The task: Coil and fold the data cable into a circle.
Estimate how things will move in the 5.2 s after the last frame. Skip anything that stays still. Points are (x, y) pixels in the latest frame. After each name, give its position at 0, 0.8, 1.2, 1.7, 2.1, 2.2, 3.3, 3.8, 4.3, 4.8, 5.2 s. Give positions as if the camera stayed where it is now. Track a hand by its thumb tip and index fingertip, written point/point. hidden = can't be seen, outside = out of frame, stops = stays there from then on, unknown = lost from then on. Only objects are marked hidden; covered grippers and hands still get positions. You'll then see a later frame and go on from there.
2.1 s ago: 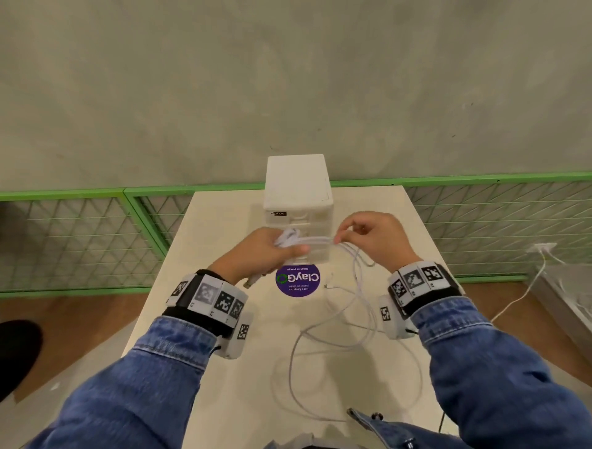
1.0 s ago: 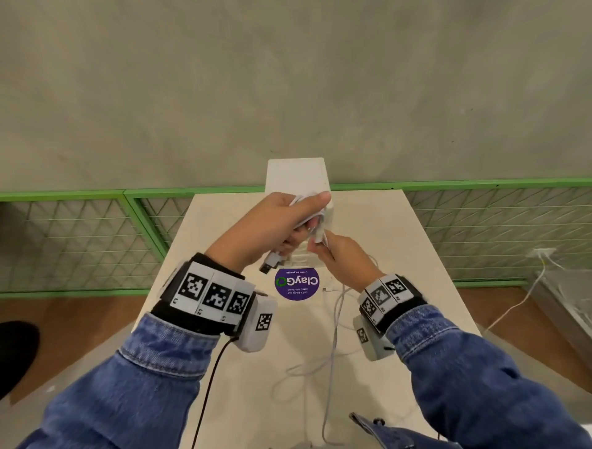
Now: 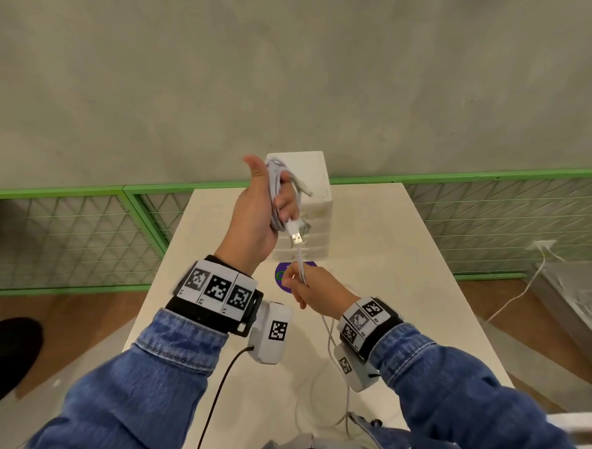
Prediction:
white data cable bundle: (281, 196) (298, 231) (304, 223) (250, 184) (297, 235) (300, 235) (249, 186) (301, 249) (310, 243) (315, 252) (312, 246)
left hand: (247, 153)/(290, 181) (324, 235)/(302, 251) (295, 194)/(299, 229) (244, 161)/(263, 171) (306, 215)/(299, 248) (317, 232)/(305, 257) (281, 178)/(281, 199) (316, 223)/(313, 261) (323, 240)/(318, 250) (321, 220)/(325, 237) (314, 201)/(320, 208)
right hand: (287, 282)/(286, 288) (304, 234)/(301, 212) (328, 218)/(317, 217) (298, 271)/(287, 268) (297, 232)/(303, 219) (307, 231)/(310, 218) (295, 267)/(285, 266) (304, 231)/(296, 215) (324, 211)/(305, 215) (318, 216)/(317, 221) (324, 206)/(316, 206)

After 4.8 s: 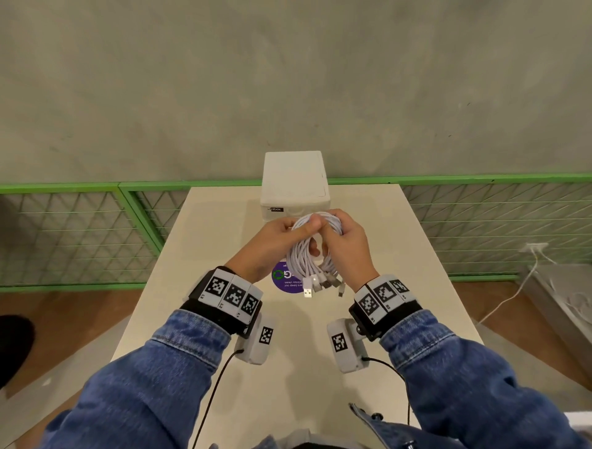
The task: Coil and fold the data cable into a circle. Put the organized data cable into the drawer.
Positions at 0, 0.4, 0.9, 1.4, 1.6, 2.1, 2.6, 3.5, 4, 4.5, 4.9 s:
white data cable bundle: (313, 252) (310, 245) (315, 237) (321, 258) (331, 258) (346, 222) (341, 224) (333, 228) (326, 222) (296, 261) (299, 264)
clear plastic drawer: hidden hidden hidden hidden hidden (297, 250) (302, 250) (296, 267) stops
left hand: (320, 220)/(323, 236) (313, 200)/(319, 207) (307, 194)/(319, 208) (316, 215)/(315, 230) (320, 223)/(324, 240) (293, 244)/(297, 247) (300, 240)/(302, 246) (299, 288)/(303, 295) (300, 283)/(297, 296) (288, 249)/(284, 238) (283, 251)/(284, 251)
right hand: (316, 215)/(315, 221) (323, 206)/(314, 205) (319, 206)/(314, 201) (328, 216)/(323, 228) (336, 217)/(330, 237) (333, 191)/(331, 192) (325, 200)/(322, 193) (323, 199)/(325, 195) (321, 193)/(323, 196) (296, 227)/(297, 244) (303, 239)/(301, 251)

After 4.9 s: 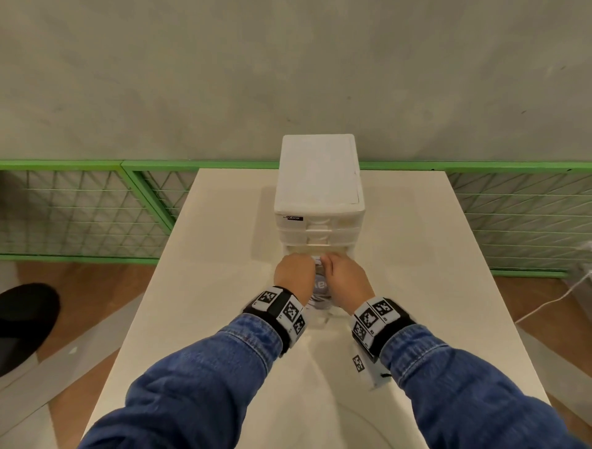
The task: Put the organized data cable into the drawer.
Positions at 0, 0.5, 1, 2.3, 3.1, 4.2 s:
white data cable bundle: (319, 282) (318, 280) (319, 281) (313, 263) (311, 257) hidden
clear plastic drawer: (318, 292) (318, 292) (318, 292) (317, 269) (319, 261) (318, 256)
left hand: (300, 266)/(302, 264) (304, 269)/(305, 254) (305, 272)/(306, 260) (303, 205)/(300, 186) stops
right hand: (325, 254)/(322, 266) (325, 292)/(325, 264) (332, 294)/(324, 269) (319, 290)/(320, 255) (338, 282)/(319, 258) (316, 272)/(314, 252)

